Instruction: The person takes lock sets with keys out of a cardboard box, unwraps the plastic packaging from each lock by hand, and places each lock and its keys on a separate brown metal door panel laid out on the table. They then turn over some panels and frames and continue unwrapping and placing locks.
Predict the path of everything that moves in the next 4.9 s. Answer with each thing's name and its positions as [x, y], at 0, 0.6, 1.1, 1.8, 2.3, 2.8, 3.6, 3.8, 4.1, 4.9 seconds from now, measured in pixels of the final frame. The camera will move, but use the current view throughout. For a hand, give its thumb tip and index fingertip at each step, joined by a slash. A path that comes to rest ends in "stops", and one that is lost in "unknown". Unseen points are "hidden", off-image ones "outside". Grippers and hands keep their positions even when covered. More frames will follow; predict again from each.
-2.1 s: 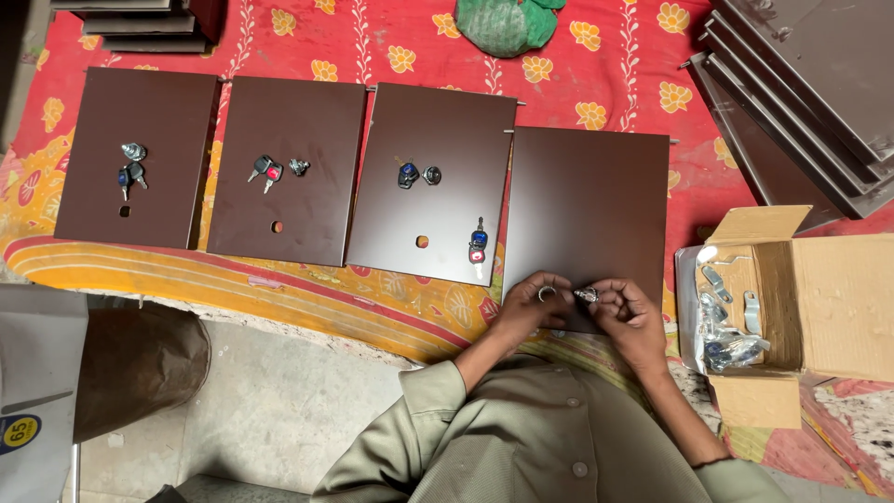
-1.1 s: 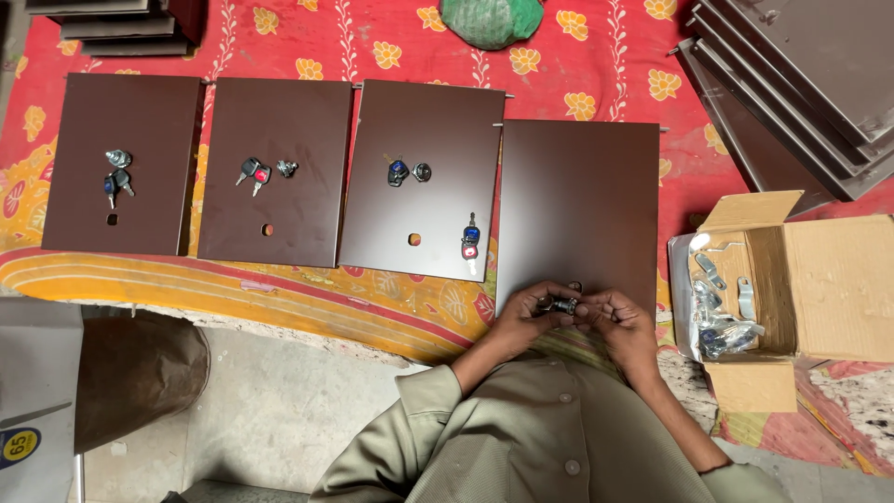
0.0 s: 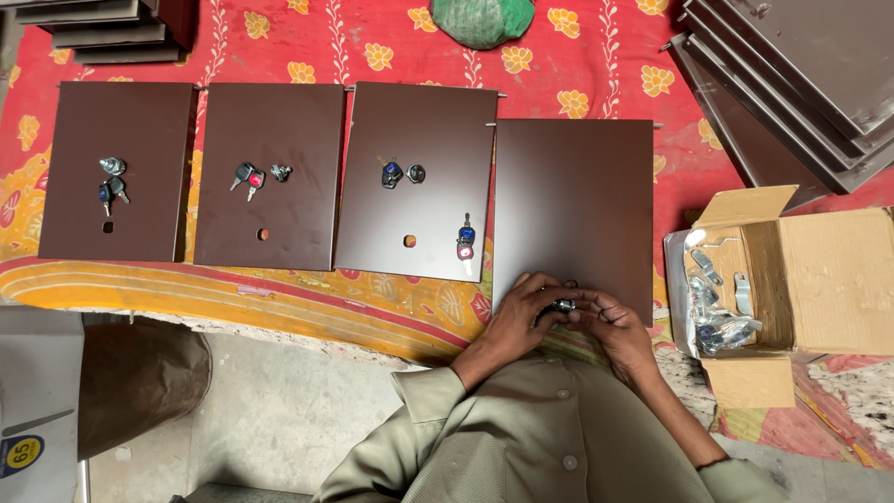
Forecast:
silver lock cylinder: [563, 305] [563, 305] [585, 295] [568, 282] [594, 282] [597, 282] [591, 295] [590, 294] [581, 303] [651, 288]
left hand: [556, 314]/[579, 291] [543, 313]/[567, 290] [503, 306]/[509, 314] [502, 312]/[495, 315] [515, 291]/[503, 319] [518, 290]/[502, 321] [524, 305]/[503, 332] [525, 305]/[506, 331] [531, 308]/[509, 330] [524, 305]/[501, 329]
right hand: [576, 314]/[568, 294] [578, 316]/[570, 297] [586, 306]/[585, 284] [563, 297]/[577, 275] [592, 296]/[596, 273] [594, 298]/[598, 273] [587, 304]/[590, 287] [583, 299]/[592, 283] [582, 302]/[589, 291] [640, 298]/[646, 284]

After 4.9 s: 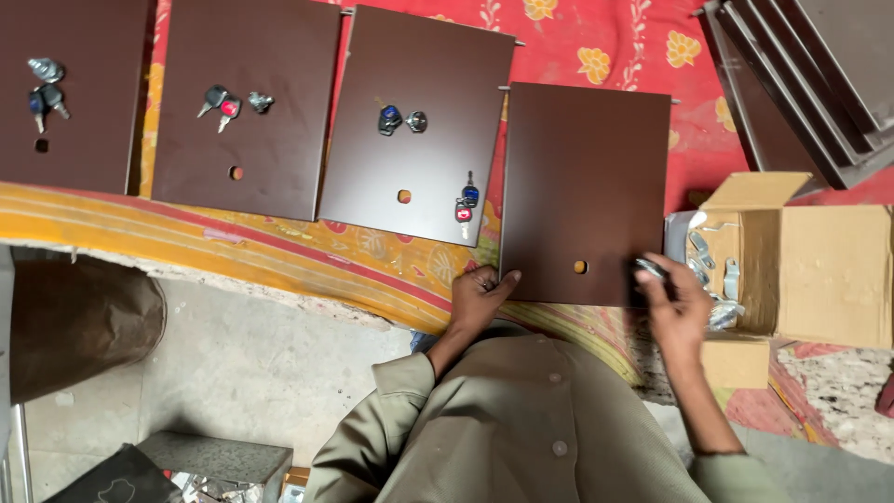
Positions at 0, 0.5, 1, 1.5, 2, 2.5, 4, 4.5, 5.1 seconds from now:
brown metal door panel: [585, 194] [583, 194] [586, 195] [587, 196] [587, 194] [591, 196] [651, 146] [625, 162] [604, 169]
silver lock cylinder: [650, 268] [628, 299] [584, 274] [576, 274] [577, 274] [580, 275] [658, 260] [598, 268] [598, 268]
left hand: [518, 275]/[491, 297] [510, 271]/[484, 295] [516, 276]/[491, 298] [519, 278]/[497, 299] [520, 277]/[500, 298] [522, 278]/[500, 300] [651, 315]/[631, 274] [592, 308]/[561, 307] [574, 307]/[554, 296]
right hand: [638, 277]/[645, 264] [618, 308]/[627, 289] [587, 280]/[589, 260] [579, 287]/[578, 265] [579, 285]/[584, 263] [580, 282]/[583, 263] [631, 285]/[663, 246] [675, 304]/[709, 262] [667, 205]/[688, 173]

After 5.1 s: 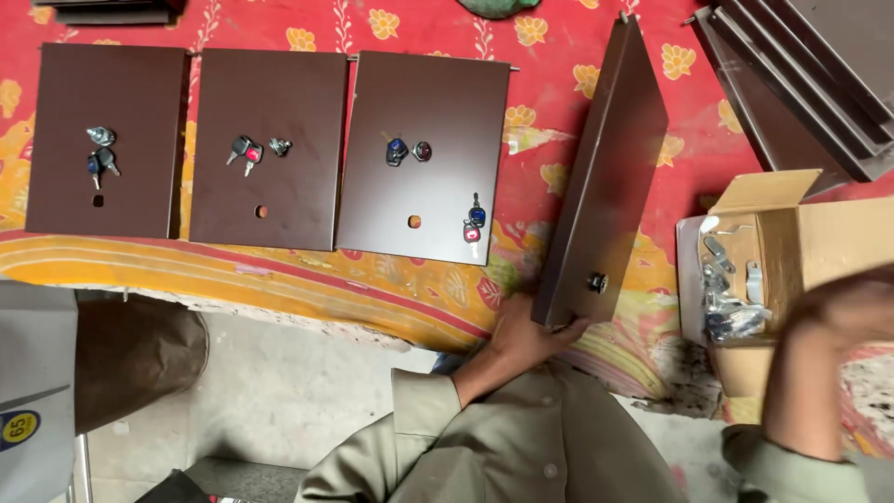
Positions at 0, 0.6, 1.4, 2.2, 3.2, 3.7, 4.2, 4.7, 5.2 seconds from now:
brown metal door panel: [603, 182] [609, 179] [592, 186] [585, 194] [732, 133] [635, 225] [594, 239] stops
silver lock cylinder: [596, 282] [596, 282] [596, 282] [620, 246] [632, 317] stops
silver ring nut: hidden hidden hidden hidden [485, 316] [493, 307] [527, 285] [563, 262] [563, 267]
left hand: [585, 318]/[566, 308] [602, 330]/[580, 319] [576, 318]/[557, 299] [617, 284]/[624, 250] [491, 305]/[503, 298] [491, 309]/[499, 291] [562, 282]/[577, 279] [568, 281]/[579, 274] [590, 317]/[600, 300]
right hand: [672, 211]/[692, 178] outside [655, 231]/[624, 220] [645, 303]/[630, 231] [803, 230]/[813, 199] [645, 317]/[648, 297] [587, 334]/[577, 322] [588, 330]/[582, 314] [592, 334]/[585, 312]

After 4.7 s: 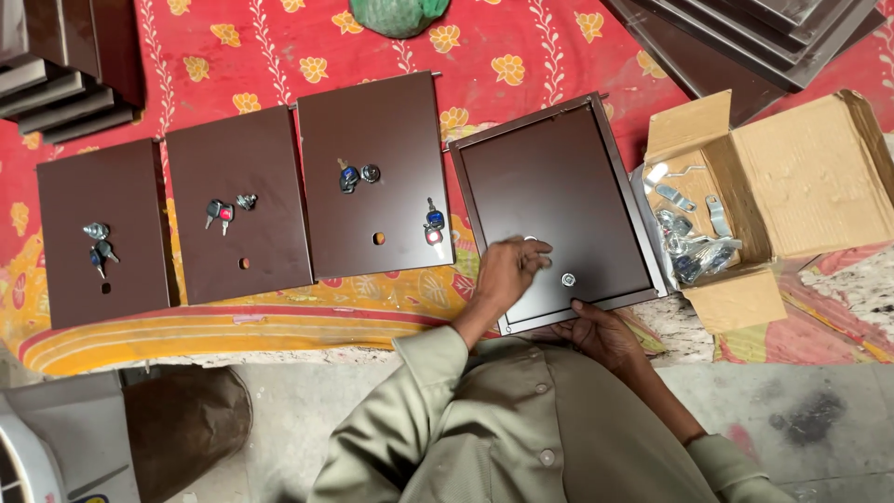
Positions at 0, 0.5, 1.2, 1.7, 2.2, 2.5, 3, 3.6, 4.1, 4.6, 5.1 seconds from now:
silver ring nut: [529, 242] [530, 246] [530, 246] [530, 246] [551, 272] [570, 285] stops
left hand: [539, 258]/[548, 249] [567, 288]/[572, 269] [560, 290]/[578, 278] [564, 294]/[573, 274] [551, 281]/[552, 261] [572, 291]/[572, 275] [561, 286]/[571, 287] [569, 290]/[576, 274] [563, 291]/[577, 275] [554, 294]/[588, 274] [573, 305]/[572, 260]

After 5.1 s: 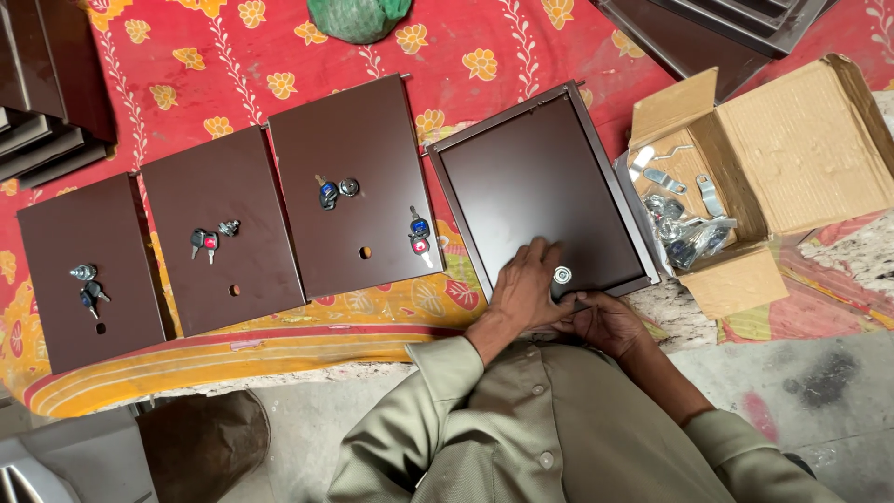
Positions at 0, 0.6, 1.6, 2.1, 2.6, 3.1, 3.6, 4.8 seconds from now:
brown metal door panel: [541, 205] [537, 205] [547, 201] [548, 199] [557, 205] [598, 152] [563, 108] [520, 159]
silver ring nut: [562, 275] [561, 275] [569, 272] [573, 270] [546, 249] [514, 223] stops
left hand: [567, 299]/[562, 254] [553, 281]/[567, 250] [576, 300]/[593, 277] [576, 281]/[570, 257] [579, 277]/[578, 273] [524, 240]/[508, 203] [488, 156]/[489, 162] [425, 341]/[408, 319]
right hand: [576, 297]/[564, 286] [600, 276]/[560, 268] [617, 266]/[570, 266] [613, 263]/[572, 277] [592, 286]/[572, 278] [653, 264]/[654, 241] [589, 220]/[585, 211] [700, 162]/[702, 139]

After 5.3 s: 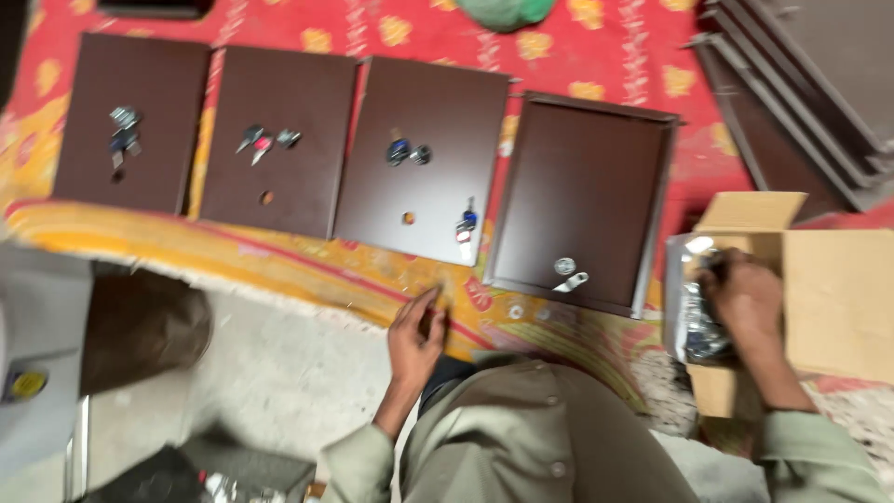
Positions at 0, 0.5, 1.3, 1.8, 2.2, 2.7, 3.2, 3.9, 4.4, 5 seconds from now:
brown metal door panel: [423, 159] [423, 159] [423, 159] [423, 159] [440, 162] [425, 162] [397, 85] [384, 192] [354, 174] [354, 174]
silver lock cylinder: [422, 154] [422, 154] [422, 154] [422, 154] [438, 164] [307, 178] [285, 179] [254, 190] [277, 208] [311, 221]
key bunch with blue and red heads: [465, 228] [465, 228] [486, 235] [592, 231] stops
key bunch with black and blue heads: [398, 151] [398, 151] [398, 151] [398, 151] hidden hidden hidden hidden hidden [284, 244]
flat silver cam latch: hidden [573, 284] [650, 238] [710, 202] hidden hidden hidden hidden [472, 219] [427, 204]
left hand: [437, 314]/[433, 289] [402, 242]/[399, 219] [409, 188]/[390, 117] [360, 228]/[328, 183] [422, 182]/[444, 165] [304, 196]/[316, 173] [283, 199]/[293, 173] [258, 196]/[255, 174] [280, 209]/[282, 192] [297, 205]/[326, 212]
right hand: [705, 270]/[725, 265] [582, 259]/[577, 254] [466, 236]/[490, 220] [670, 199]/[690, 192] [432, 286]/[440, 245] [409, 264]/[415, 225] [418, 171]/[427, 135] [389, 298]/[393, 262] [464, 226]/[469, 218] [387, 220]/[391, 212]

